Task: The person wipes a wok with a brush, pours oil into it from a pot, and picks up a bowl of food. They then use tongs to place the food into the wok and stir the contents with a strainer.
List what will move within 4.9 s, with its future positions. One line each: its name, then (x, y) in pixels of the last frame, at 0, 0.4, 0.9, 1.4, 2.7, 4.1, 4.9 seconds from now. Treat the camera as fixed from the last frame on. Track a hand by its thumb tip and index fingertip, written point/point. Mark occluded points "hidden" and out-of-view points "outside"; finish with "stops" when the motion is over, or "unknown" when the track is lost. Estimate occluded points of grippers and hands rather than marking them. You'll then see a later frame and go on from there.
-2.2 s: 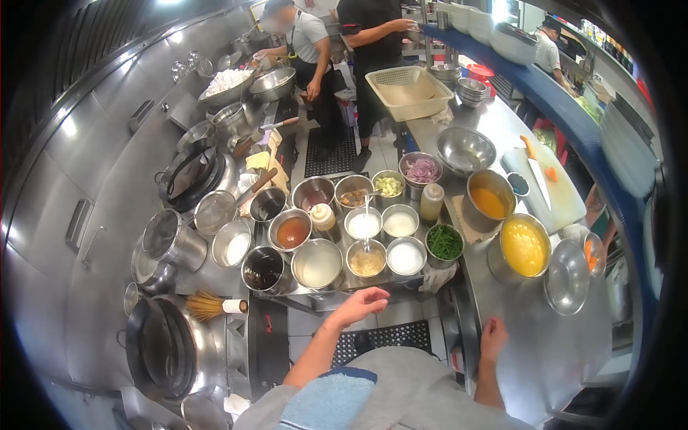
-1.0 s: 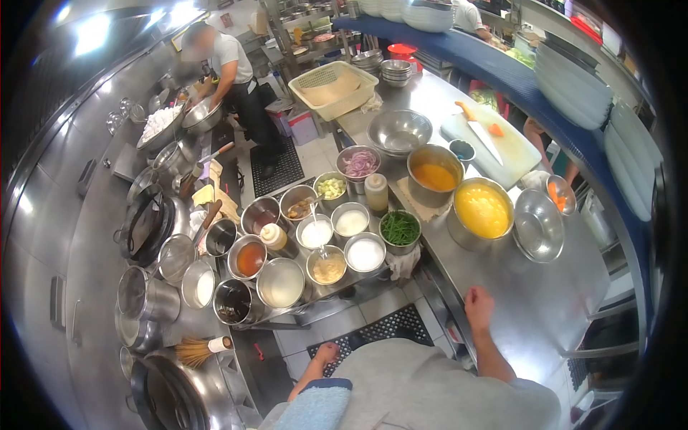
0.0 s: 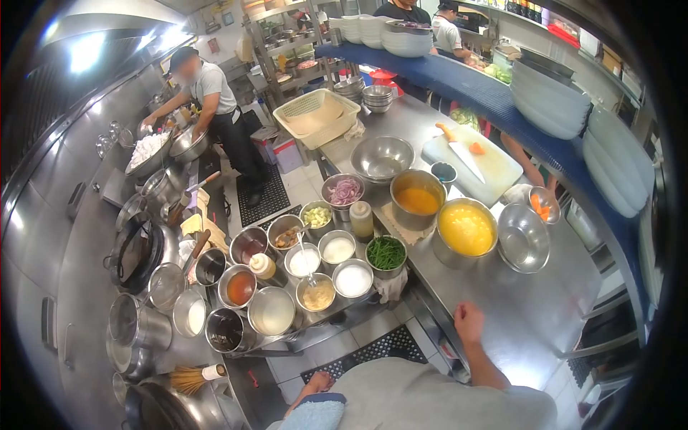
small steel bowl of pale food pieces: hidden hidden (571, 212) (571, 212) (490, 327) outside (218, 420)
left hand: (332, 376)/(330, 378) (334, 379)/(331, 380) (337, 371)/(336, 371) (341, 363)/(340, 363) (441, 343)/(441, 342) outside (241, 426)/(237, 424)
right hand: (460, 308)/(460, 309) (460, 308)/(461, 310) (505, 296)/(500, 296) (556, 303)/(554, 304) (506, 341)/(503, 337) outside (378, 328)/(379, 326)

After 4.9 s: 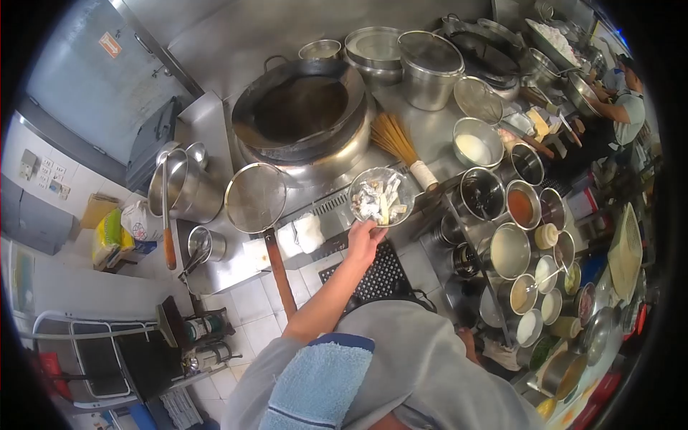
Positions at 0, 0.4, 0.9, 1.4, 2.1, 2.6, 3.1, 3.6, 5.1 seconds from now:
crumpled off-white rag: (501, 354) (501, 354) (501, 354) (501, 354) (501, 354) (521, 370) (509, 359) (494, 351) hidden
left hand: (373, 223)/(372, 216) (376, 214)/(373, 212) (376, 214)/(375, 213) (375, 216)/(376, 220) (379, 223)/(378, 224) (453, 319)/(451, 318) (491, 361)/(496, 355) (390, 318)/(393, 313) (328, 338)/(328, 338)
right hand: (456, 335)/(456, 335) (461, 317)/(463, 316) (454, 310)/(457, 307) (455, 325)/(457, 322) (456, 359)/(455, 359) (501, 343)/(497, 343) (502, 354)/(500, 349) (451, 351)/(461, 348) (499, 101)/(504, 110)

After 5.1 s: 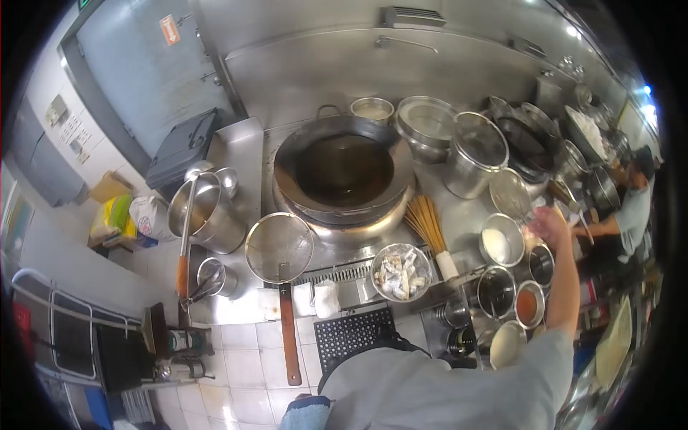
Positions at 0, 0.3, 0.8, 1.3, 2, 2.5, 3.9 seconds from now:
mesh skimmer with metal wire handle: (480, 141) (473, 119) (315, 75) (279, 131) (337, 189) (360, 179) (335, 175)
left hand: (314, 391)/(313, 390) (306, 371)/(309, 369) (312, 392)/(309, 393) (327, 402)/(328, 403) (277, 364)/(276, 359) (303, 376)/(297, 375) (300, 378)/(300, 376)
right hand: (533, 207)/(535, 214) (504, 198)/(503, 196) (382, 125)/(379, 113) (303, 128)/(302, 126) (474, 227)/(461, 208) (476, 227)/(457, 209) (437, 227)/(419, 210)

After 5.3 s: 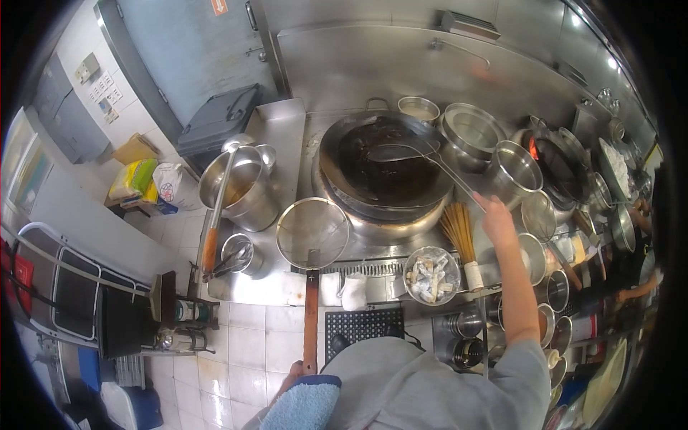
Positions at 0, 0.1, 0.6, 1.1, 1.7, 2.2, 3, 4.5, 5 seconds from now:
mesh skimmer with metal wire handle: (400, 152) (393, 145) (379, 153) (394, 192) (420, 176) (385, 143) (394, 189) (383, 163) (404, 190)
left hand: (314, 367)/(309, 366) (315, 367)/(310, 365) (312, 362)/(312, 363) (308, 347)/(313, 351) (303, 346)/(309, 350) (306, 355)/(311, 357) (337, 276)/(336, 283) (419, 214)/(412, 214) (406, 227)/(412, 207)
right hand: (490, 214)/(477, 194) (481, 212)/(468, 190) (470, 221)/(456, 200) (479, 267)/(480, 247) (495, 244)/(495, 228) (451, 212)/(453, 199) (474, 263)/(474, 247) (454, 229)/(455, 214) (492, 256)/(494, 239)

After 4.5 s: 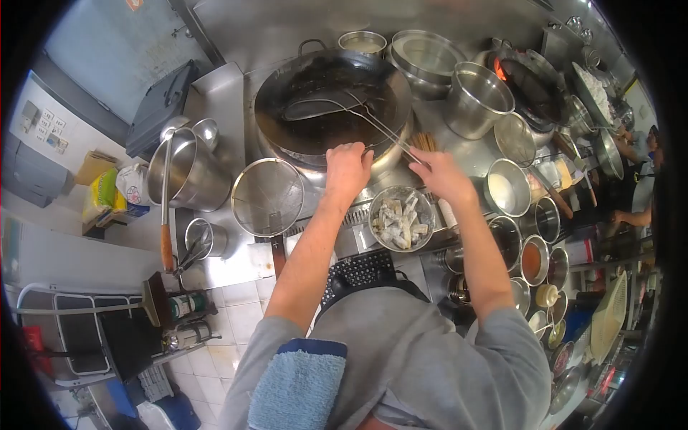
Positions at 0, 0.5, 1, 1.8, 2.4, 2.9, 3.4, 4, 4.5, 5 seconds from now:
mesh skimmer with metal wire handle: (320, 106) (355, 129) (362, 98) (331, 98) (346, 116) stops
left hand: (370, 155)/(362, 157) (358, 172)/(358, 149) (365, 175)/(358, 148) (364, 175)/(360, 149) (360, 178)/(358, 148) (360, 180)/(357, 148) (362, 180)/(356, 149) (364, 183)/(357, 149) (363, 184)/(357, 149) (366, 178)/(366, 154)
right hand: (414, 165)/(412, 148) (463, 193)/(462, 172) (441, 165)/(438, 147) (412, 168)/(410, 148) (431, 195)/(430, 173) (421, 195)/(419, 171) (368, 229)/(359, 201) (355, 231)/(361, 201) (358, 226)/(362, 202) (384, 190)/(377, 186)

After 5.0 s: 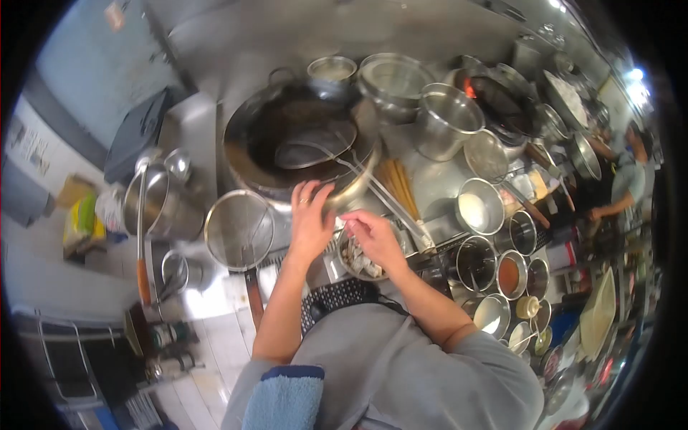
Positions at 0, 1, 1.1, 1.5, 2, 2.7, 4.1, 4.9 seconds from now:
left hand: (331, 212)/(330, 188) (331, 219)/(330, 213) (330, 219)/(330, 214) (332, 220)/(330, 214) (329, 219)/(328, 213) stops
right hand: (349, 223)/(342, 219) (337, 215)/(335, 221) (337, 216)/(334, 222) (339, 215)/(335, 219) (334, 214)/(332, 220) stops

